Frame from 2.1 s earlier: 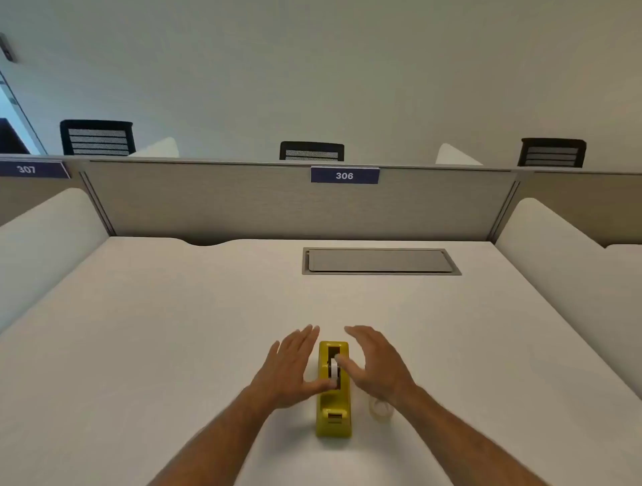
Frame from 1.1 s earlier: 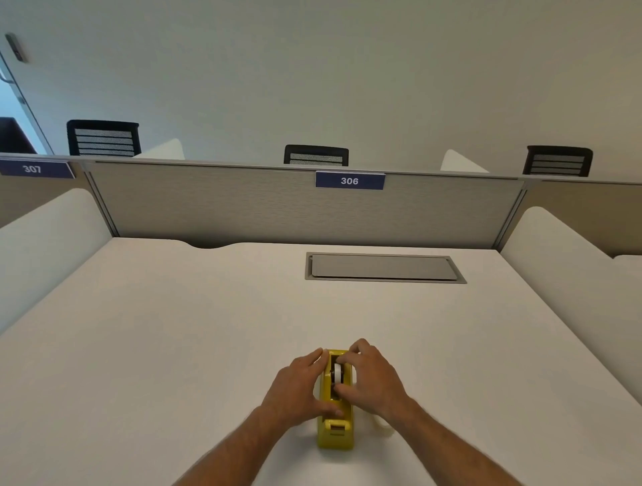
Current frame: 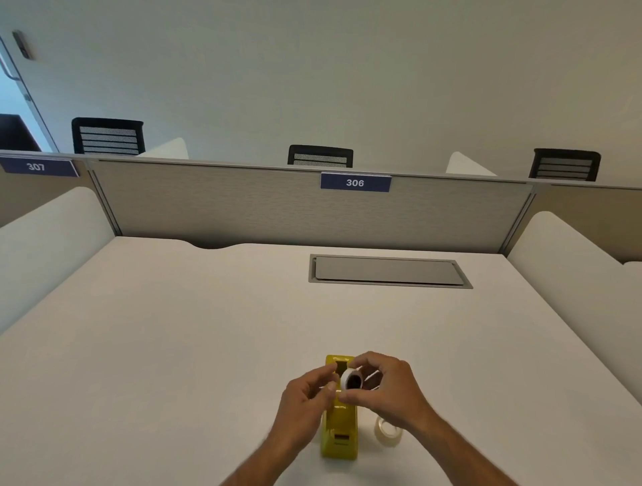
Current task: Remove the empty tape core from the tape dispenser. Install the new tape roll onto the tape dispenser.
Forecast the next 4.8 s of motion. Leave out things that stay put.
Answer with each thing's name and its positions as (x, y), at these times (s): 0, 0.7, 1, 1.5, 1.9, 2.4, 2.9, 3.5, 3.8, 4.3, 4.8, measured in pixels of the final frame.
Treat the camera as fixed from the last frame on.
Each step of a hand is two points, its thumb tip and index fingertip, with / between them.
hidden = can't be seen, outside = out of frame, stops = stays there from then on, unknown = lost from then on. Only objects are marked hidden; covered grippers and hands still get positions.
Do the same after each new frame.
empty white tape core: (350, 380) (350, 386) (353, 383) (385, 386) (386, 393) (384, 393) hidden hidden hidden hidden hidden
black dispenser spindle: (354, 381) (350, 386) (343, 382) (342, 378) (342, 382) (345, 385) (349, 384) (348, 388) (345, 390) hidden hidden
clear tape roll: (388, 431) (388, 431) (388, 431) (388, 431) (388, 431) (387, 422) (362, 387) (356, 389) (351, 392) (345, 388) (343, 376)
left hand: (333, 383)/(338, 366) (338, 385)/(353, 376) (341, 387)/(349, 376) (344, 388)/(341, 372) (342, 391)/(339, 376) (345, 393)/(342, 376) (347, 393)/(347, 374) (347, 396)/(351, 378) (344, 397)/(352, 380) (338, 389)/(346, 370) (338, 396)/(327, 363)
right hand: (338, 398)/(348, 372) (349, 387)/(345, 376) (351, 380)/(348, 371) (393, 387)/(385, 382) (389, 387)/(391, 381) (371, 431)/(379, 399) (358, 404)/(361, 376) (350, 406)/(355, 377) (345, 409)/(349, 382) (338, 412)/(344, 378) (335, 396)/(343, 367)

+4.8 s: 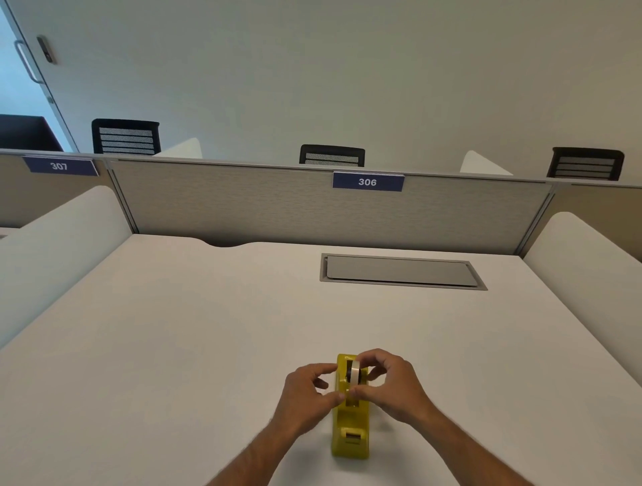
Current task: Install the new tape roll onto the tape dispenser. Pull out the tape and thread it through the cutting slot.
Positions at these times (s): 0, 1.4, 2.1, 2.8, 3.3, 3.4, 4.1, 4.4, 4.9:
left hand: (350, 395)/(338, 362) (350, 402)/(344, 365) (349, 390)/(347, 361) (359, 416)/(351, 359) (352, 395)/(352, 363) (353, 395)/(351, 363) (360, 394)/(351, 364) stops
right hand: (347, 395)/(355, 366) (347, 397)/(348, 364) (347, 398)/(351, 362) (350, 401)/(349, 361) (352, 393)/(350, 377) (352, 386)/(352, 381) (353, 390)/(351, 380) stops

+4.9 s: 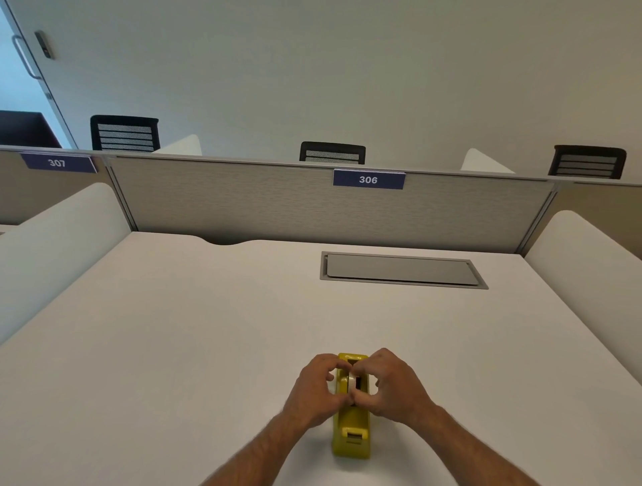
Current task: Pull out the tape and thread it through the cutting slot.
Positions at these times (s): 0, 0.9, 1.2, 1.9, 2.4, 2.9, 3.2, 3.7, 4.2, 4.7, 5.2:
right hand: (351, 391)/(351, 376) (353, 387)/(351, 373) (355, 384)/(352, 378) (356, 385)/(353, 376) (356, 382)/(354, 379) stops

